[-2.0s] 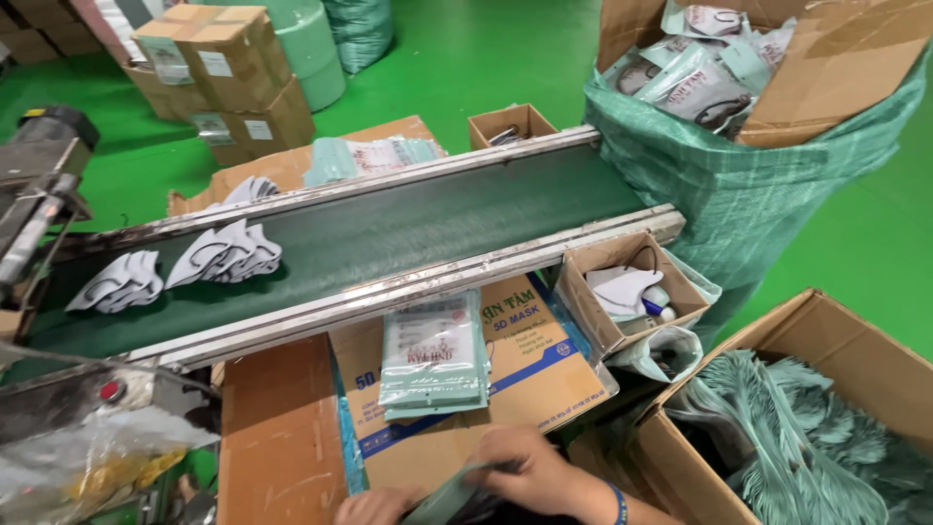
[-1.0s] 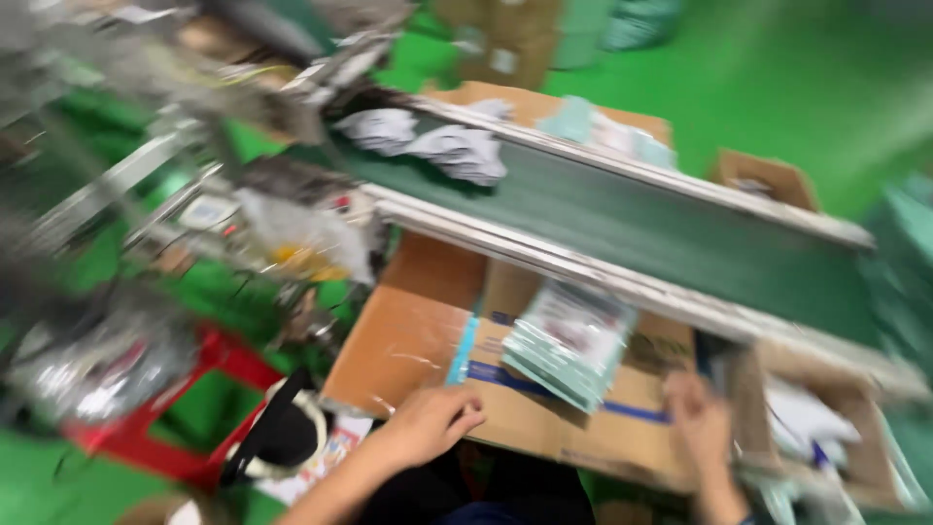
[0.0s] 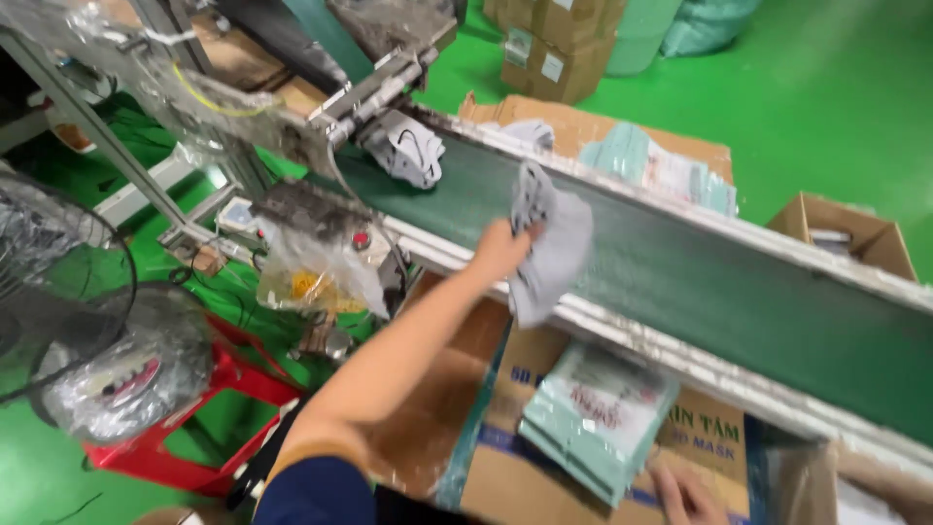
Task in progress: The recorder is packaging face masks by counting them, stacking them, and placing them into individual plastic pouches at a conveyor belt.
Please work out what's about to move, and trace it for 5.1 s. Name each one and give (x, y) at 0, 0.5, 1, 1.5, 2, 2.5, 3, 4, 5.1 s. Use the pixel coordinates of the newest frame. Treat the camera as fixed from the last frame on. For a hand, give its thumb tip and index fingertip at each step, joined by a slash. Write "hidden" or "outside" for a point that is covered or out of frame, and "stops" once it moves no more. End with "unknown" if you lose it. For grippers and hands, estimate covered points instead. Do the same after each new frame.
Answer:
stack of grey face masks: (548, 244) (543, 454) (534, 505) (556, 480) (514, 512) outside (546, 457) (581, 506) outside
green printed plastic pouch: (598, 416) (598, 416) (598, 416) (598, 416) (598, 416) (618, 408) (616, 431) (574, 509) outside
left hand: (542, 230)/(528, 241) (498, 498)/(492, 385) (515, 517)/(522, 448) (514, 518)/(516, 437) (510, 502)/(534, 437) outside/(566, 484) (540, 452)/(550, 431) (584, 509)/(602, 496) outside
right hand: (651, 467)/(654, 457) (547, 481)/(556, 444) (523, 510)/(549, 454) (528, 504)/(534, 470) (599, 453)/(606, 445) (598, 440)/(598, 414) (608, 441)/(598, 421) outside/(568, 513) outside

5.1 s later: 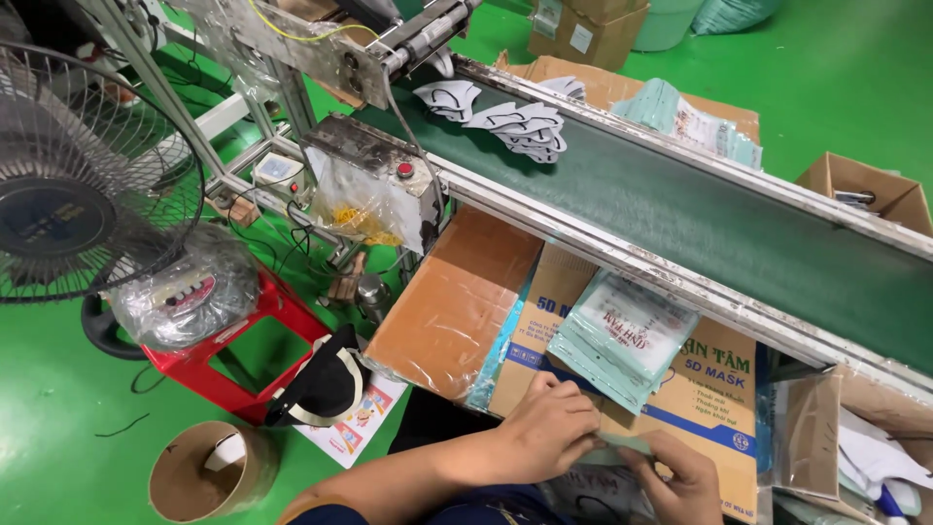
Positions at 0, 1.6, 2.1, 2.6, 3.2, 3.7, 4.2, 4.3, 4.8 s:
stack of grey face masks: (522, 128) (521, 130) (608, 255) (569, 363) (564, 379) (554, 371) (587, 407) (590, 408) (573, 337)
green printed plastic pouch: (624, 335) (624, 335) (624, 335) (624, 335) (624, 335) (624, 335) (646, 316) (651, 320) (683, 334)
left hand: (592, 449)/(593, 434) (531, 140)/(536, 130) (598, 265)/(585, 247) (553, 396)/(575, 331) (545, 387)/(554, 362) (527, 387)/(545, 368) (582, 412)/(592, 384) (586, 409)/(600, 371) (571, 338)/(580, 324)

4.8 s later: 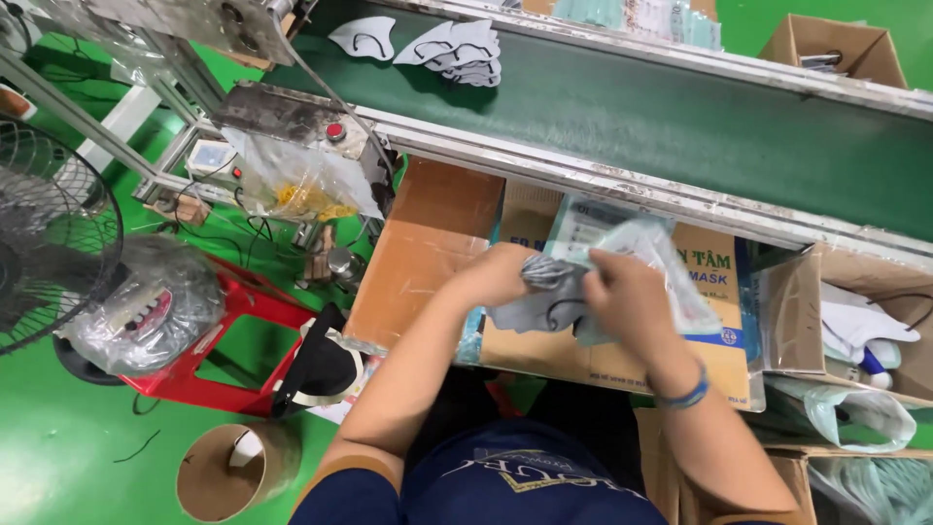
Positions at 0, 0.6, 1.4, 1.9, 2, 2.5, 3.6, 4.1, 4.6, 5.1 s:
stack of grey face masks: (542, 295) (599, 353) (591, 386) (893, 191) outside hidden outside hidden hidden hidden
stack of grey face masks: (455, 51) (455, 51) (455, 51) (455, 51) (455, 51) (475, 19) (587, 286) (539, 307) (530, 331) (534, 324)
green printed plastic pouch: (652, 277) (586, 352) (595, 374) (922, 173) outside hidden outside hidden hidden hidden
left hand: (544, 289)/(552, 272) (556, 391)/(577, 363) (549, 379)/(548, 373) (523, 325)/(522, 292) (525, 325)/(524, 295) (481, 106)/(484, 26) (542, 323)/(509, 245) (525, 339)/(522, 281) (521, 342)/(523, 293) (525, 337)/(527, 292)
right hand: (585, 281)/(582, 263) (530, 395)/(527, 379) (614, 380)/(596, 364) (889, 283)/(889, 294) outside/(926, 262) (658, 344)/(658, 348) (568, 322)/(574, 284) (537, 336)/(559, 284) (550, 331)/(551, 317) (544, 348)/(548, 316)

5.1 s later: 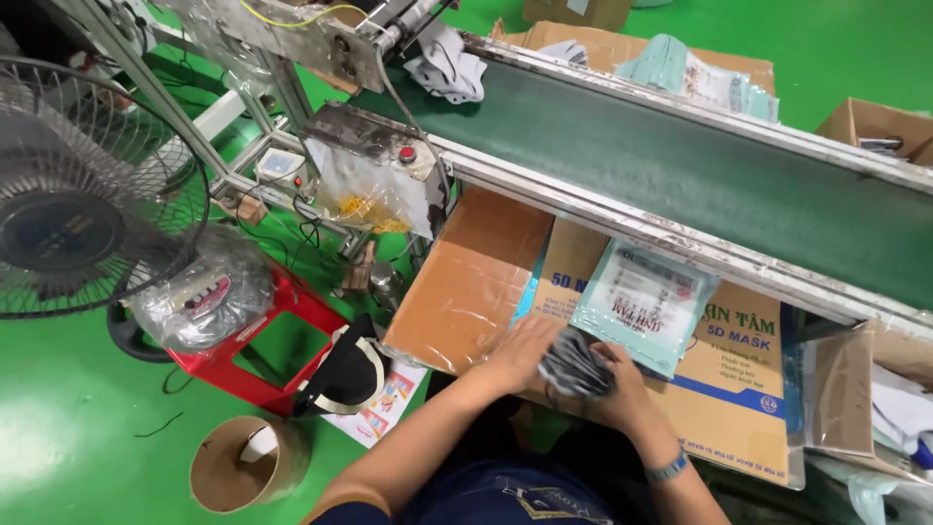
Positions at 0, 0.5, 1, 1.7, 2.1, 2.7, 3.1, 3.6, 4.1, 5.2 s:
stack of grey face masks: (576, 365) (625, 373) (611, 403) (605, 417) (593, 351) (620, 334) (629, 414) (639, 431) (758, 335) hidden
stack of grey face masks: (446, 66) (446, 66) (446, 66) (446, 66) (446, 66) (446, 66) (446, 66) (446, 66) (446, 66) (553, 101)
green printed plastic pouch: (644, 305) (644, 305) (648, 307) (648, 297) (656, 319) (608, 339) (623, 414) (629, 433) (759, 316) hidden
left hand: (557, 377)/(565, 332) (580, 408)/(597, 346) (593, 406)/(604, 388) (601, 412)/(616, 393) (577, 354)/(596, 336) (575, 360)/(591, 346) (600, 439)/(610, 416) (597, 408)/(597, 395) (577, 341)/(583, 309) (557, 112)/(558, 94)
right hand: (574, 391)/(581, 360) (560, 414)/(558, 386) (630, 363)/(635, 357) (639, 333)/(629, 313) (641, 347)/(626, 337) (587, 379)/(591, 341) (625, 430)/(610, 403) (633, 418)/(626, 412) (795, 394)/(802, 390) (703, 398)/(700, 401)

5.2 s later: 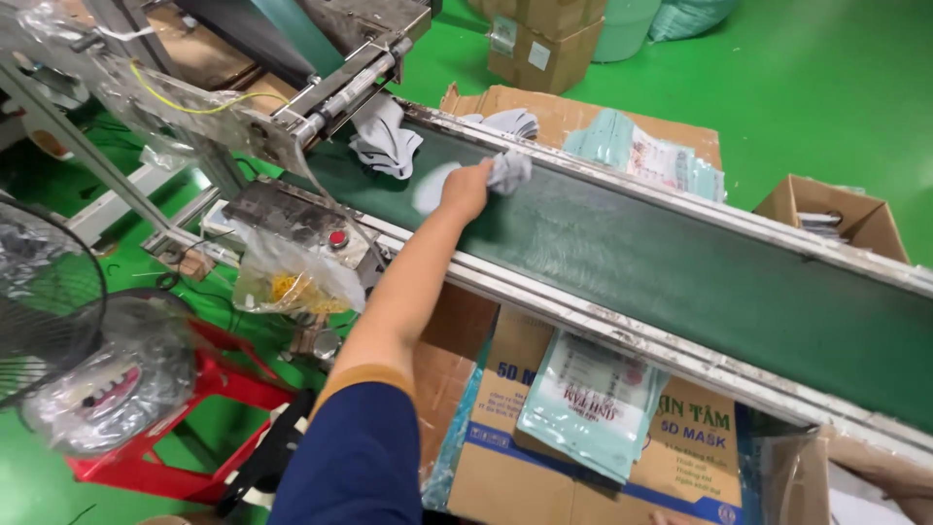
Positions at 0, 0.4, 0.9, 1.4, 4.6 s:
stack of grey face masks: (478, 178) (548, 369) (517, 463) (517, 486) outside
green printed plastic pouch: (592, 401) (592, 401) (592, 401) (592, 401) outside
left hand: (489, 181)/(488, 163) (547, 391)/(528, 335) (508, 476)/(515, 415) (506, 497)/(512, 429) unknown
right hand: (664, 471)/(661, 475) (540, 452)/(574, 399) (512, 500)/(541, 437) (518, 492)/(536, 442) outside

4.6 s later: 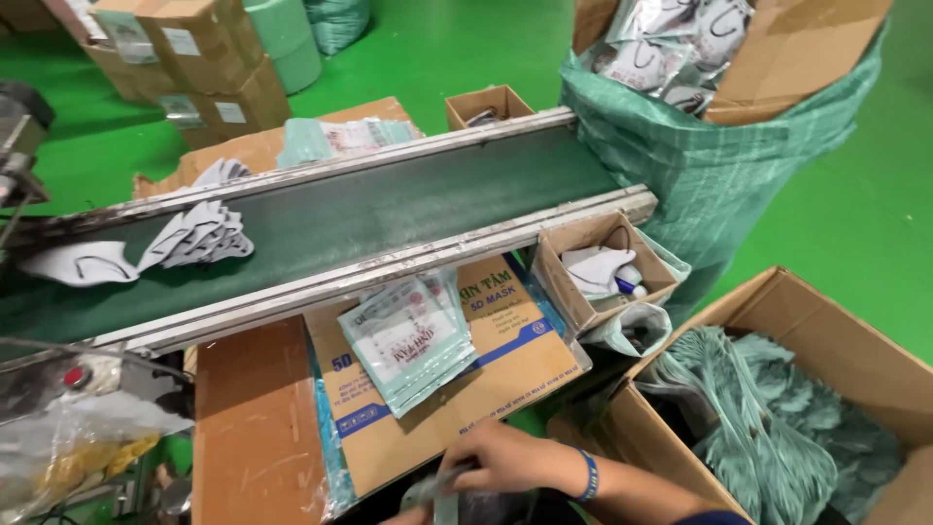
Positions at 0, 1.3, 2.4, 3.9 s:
stack of grey face masks: (474, 508) (426, 451) hidden hidden
stack of grey face masks: (197, 236) (197, 236) (205, 249) (405, 444)
green printed plastic pouch: (459, 499) (408, 446) hidden hidden
right hand: (454, 499)/(444, 484) (440, 438)/(426, 415) unknown

